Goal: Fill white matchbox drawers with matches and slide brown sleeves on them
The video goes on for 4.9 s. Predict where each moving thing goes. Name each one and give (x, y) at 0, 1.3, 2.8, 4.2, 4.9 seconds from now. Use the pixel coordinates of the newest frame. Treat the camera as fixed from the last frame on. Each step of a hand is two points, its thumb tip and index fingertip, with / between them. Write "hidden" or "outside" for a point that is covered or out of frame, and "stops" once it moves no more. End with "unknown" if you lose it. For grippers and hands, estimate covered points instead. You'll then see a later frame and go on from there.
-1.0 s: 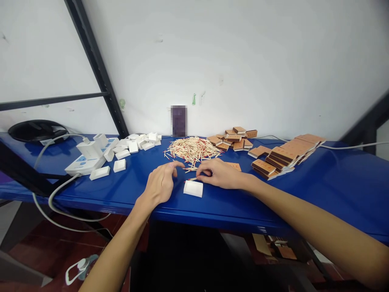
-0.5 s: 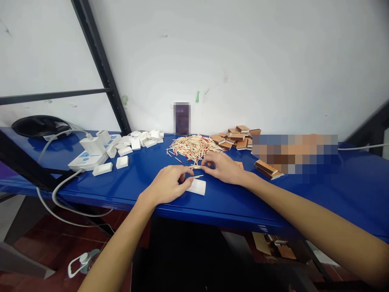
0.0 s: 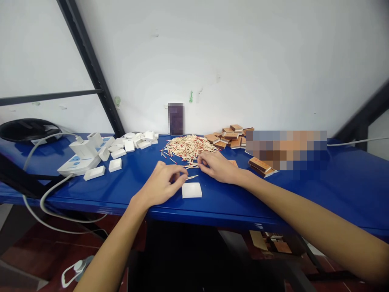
red-tipped wooden match: hidden (198, 162) (192, 174) stops
left hand: (187, 176)/(188, 178) (179, 175)/(190, 176) (178, 177)/(190, 173) (178, 167)/(180, 173) (180, 173)/(187, 175)
right hand: (201, 165)/(201, 166) (202, 167)/(207, 171) (201, 165)/(200, 166) (205, 170)/(200, 171) (200, 170)/(188, 171)

